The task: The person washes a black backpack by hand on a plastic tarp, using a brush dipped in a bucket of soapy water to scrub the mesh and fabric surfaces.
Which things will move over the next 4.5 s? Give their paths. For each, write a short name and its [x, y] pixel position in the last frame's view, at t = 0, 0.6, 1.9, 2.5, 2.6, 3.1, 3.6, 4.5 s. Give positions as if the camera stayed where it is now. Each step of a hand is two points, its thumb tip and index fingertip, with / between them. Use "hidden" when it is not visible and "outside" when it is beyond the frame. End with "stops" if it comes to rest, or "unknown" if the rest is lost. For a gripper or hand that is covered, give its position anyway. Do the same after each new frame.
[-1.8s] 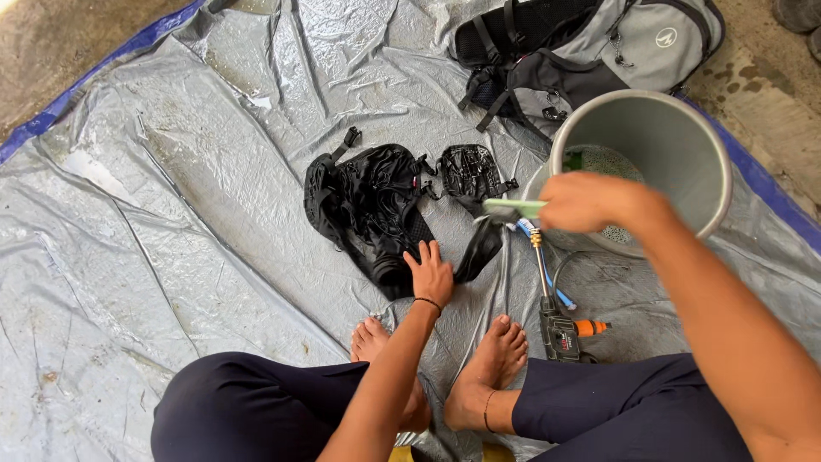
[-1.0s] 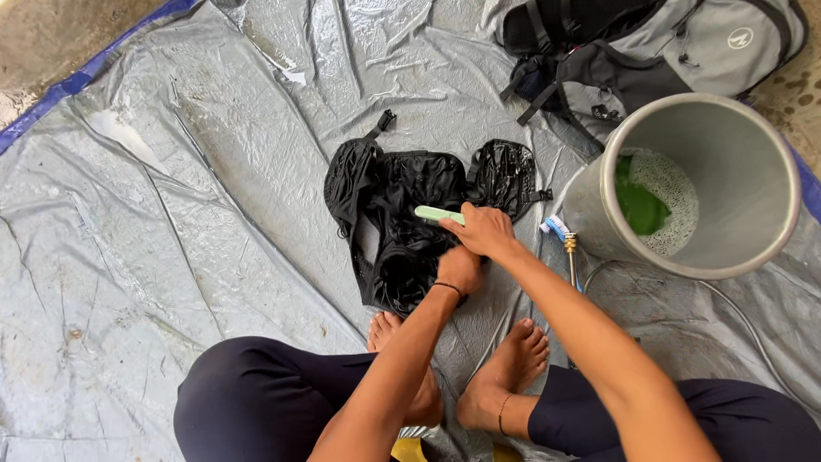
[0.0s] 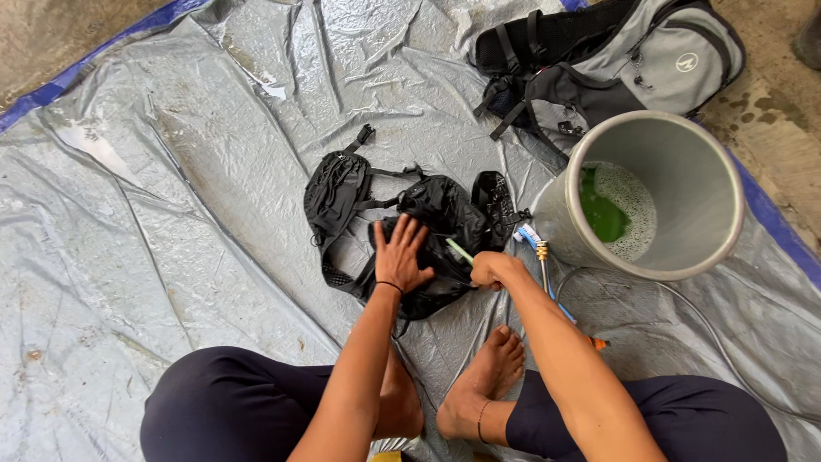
black mesh backpack: [410, 237] [396, 235] [413, 210] [412, 229] stops
light green scrub brush: [460, 252] [467, 238] [492, 157] [476, 188] [527, 143] [587, 189] [645, 155] [441, 256]
left hand: [432, 270]/[425, 226] [360, 244]/[353, 245] [400, 211]/[375, 207] [414, 292]/[413, 269] [427, 298]/[416, 269] [450, 307]/[416, 266] [442, 301]/[424, 281] [399, 309]/[392, 260]
right hand: [474, 279]/[484, 289] [476, 265]/[484, 254] [485, 174]/[500, 173] [480, 208]/[483, 221] [518, 171]/[518, 190] [584, 214]/[587, 216] [673, 150]/[695, 167] [439, 275]/[460, 266]

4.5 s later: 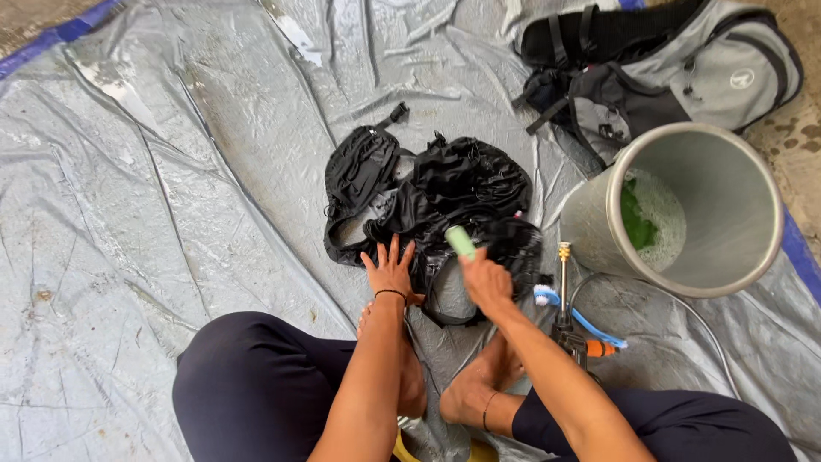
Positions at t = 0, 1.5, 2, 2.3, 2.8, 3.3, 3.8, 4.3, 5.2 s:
light green scrub brush: [462, 244] [434, 269] [455, 235] [431, 248] [419, 260] [436, 259] [430, 251] [462, 215] [461, 230]
left hand: [415, 292]/[413, 242] [408, 279]/[416, 234] [416, 282]/[415, 232] [408, 276]/[415, 231] [403, 277]/[412, 236] [406, 273]/[413, 233] [407, 268]/[405, 230] [413, 276]/[406, 232] [413, 270]/[410, 231]
right hand: [458, 262]/[479, 257] [436, 280]/[458, 275] [455, 251]/[477, 250] [426, 268]/[444, 273] [417, 274]/[440, 276] [438, 274]/[460, 271] [433, 266]/[459, 259] [457, 230]/[483, 234] [461, 244]/[486, 243]

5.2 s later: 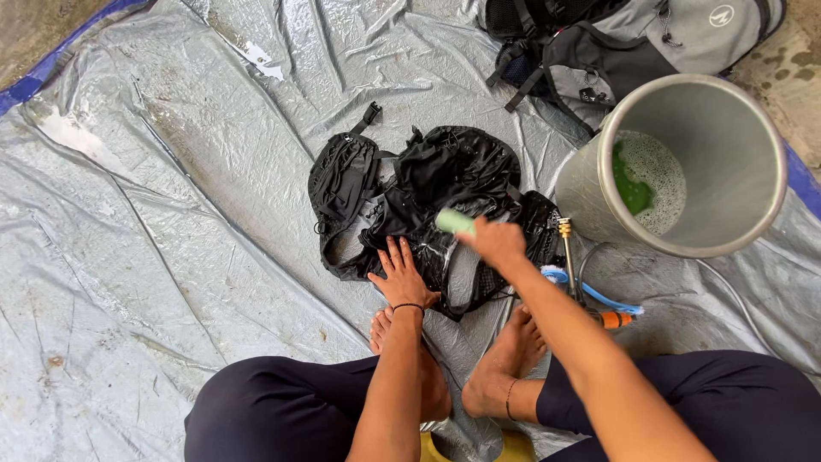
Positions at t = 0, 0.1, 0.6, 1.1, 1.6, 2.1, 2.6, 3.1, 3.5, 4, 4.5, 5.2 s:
black mesh backpack: [428, 199] [427, 200] [429, 203] [430, 202] [428, 202] [427, 206] [426, 208] [425, 209] [427, 212] [425, 208] [421, 227] [419, 226]
light green scrub brush: [457, 223] [471, 201] [461, 219] [450, 246] [443, 280] [446, 251] [458, 240] [467, 254] [641, 124] [623, 204] [651, 180] [469, 232]
left hand: [415, 274]/[404, 235] [414, 274]/[404, 234] [444, 296]/[404, 238] [445, 299]/[406, 241] [445, 295]/[405, 239] [436, 289]/[405, 239] [443, 296]/[405, 240] [445, 299]/[405, 244] [445, 292]/[430, 257] [441, 253]/[441, 254] [447, 253]/[444, 243] [460, 268]/[461, 249]
right hand: [459, 238]/[484, 232] [465, 211]/[488, 221] [463, 247]/[479, 242] [445, 263]/[468, 265] [445, 293]/[468, 283] [444, 265]/[469, 266] [455, 252]/[481, 250] [467, 266]/[492, 260] [663, 121]/[697, 148] [622, 206]/[637, 208] [672, 172]/[710, 196] [475, 254]/[471, 233]

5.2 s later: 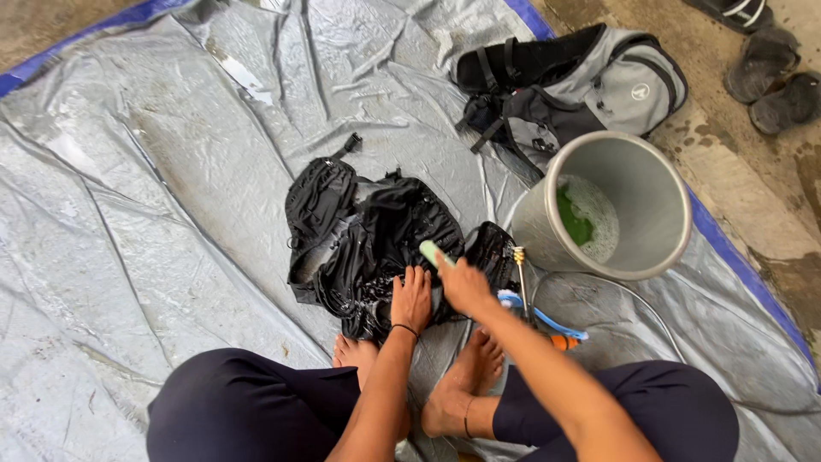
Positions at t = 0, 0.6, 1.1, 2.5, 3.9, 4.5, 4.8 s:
light green scrub brush: [435, 254] [440, 258] [467, 238] [441, 246] [436, 262] [577, 183] [576, 233]
left hand: [425, 289]/[427, 272] [428, 307]/[430, 271] [426, 309]/[428, 269] [428, 305]/[427, 274] [425, 304]/[431, 271] [438, 305]/[434, 267] [437, 303]/[431, 268]
right hand: [439, 275]/[437, 256] [447, 282]/[442, 260] [466, 267]/[472, 238] [426, 280]/[445, 255] [437, 292]/[442, 272] [580, 203]/[594, 221] [574, 231]/[592, 233]

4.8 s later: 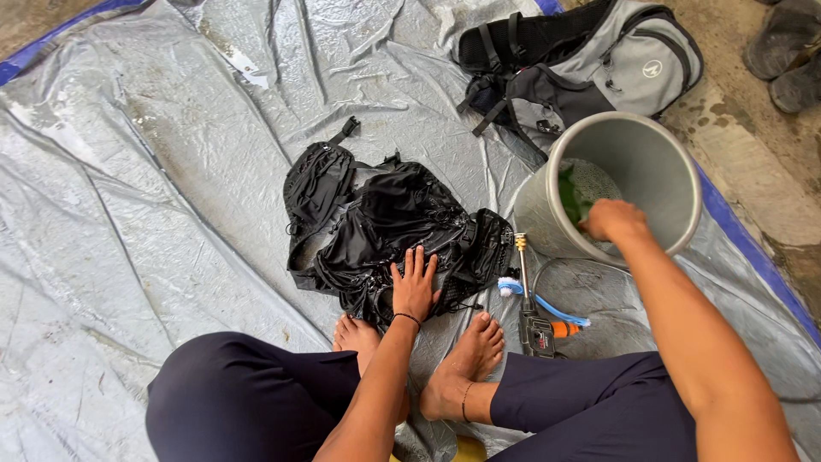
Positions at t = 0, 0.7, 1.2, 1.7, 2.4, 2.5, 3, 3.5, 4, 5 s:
light green scrub brush: [582, 219] [535, 199] [419, 259] [409, 243] [433, 240] [419, 264] [419, 244] [460, 214] [449, 218] [487, 242]
left hand: [440, 290]/[434, 256] [438, 293]/[418, 255] [432, 302]/[413, 267] [431, 308]/[413, 262] [432, 309]/[418, 262] [431, 313]/[416, 266] [418, 293]/[421, 263] [419, 291]/[429, 259] [428, 300]/[428, 261] [435, 279]/[421, 241]
right hand: [581, 217]/[599, 219] [536, 222]/[580, 233] [425, 268]/[444, 268] [414, 258]/[434, 249] [435, 257]/[461, 247] [423, 279]/[443, 269] [431, 260]/[451, 253] [461, 222]/[486, 224] [445, 232]/[469, 236] [483, 249]/[489, 272]

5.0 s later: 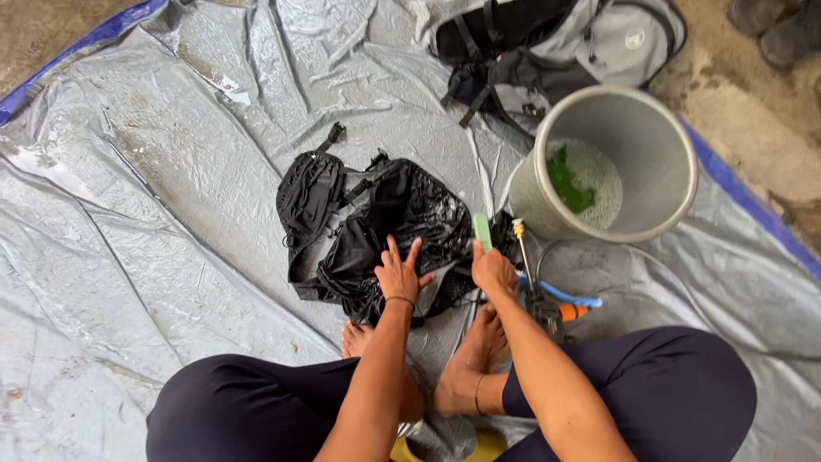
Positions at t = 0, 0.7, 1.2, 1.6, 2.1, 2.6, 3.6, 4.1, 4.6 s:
light green scrub brush: [482, 232] [560, 155] [566, 155] [418, 221] [393, 255] [403, 247] [440, 192] [412, 216] [405, 255]
left hand: [433, 274]/[416, 238] [420, 254]/[433, 239] [418, 250]/[417, 245] [414, 261]/[372, 221] [410, 273]/[365, 233] [414, 271]/[365, 239] [424, 271]/[369, 242] stops
right hand: [479, 239]/[488, 261] [568, 167]/[569, 183] [557, 169]/[568, 187] [423, 227]/[440, 240] [398, 266]/[418, 260] [411, 258]/[430, 245] [437, 202]/[457, 209] [412, 231]/[437, 230] [413, 268]/[431, 253]

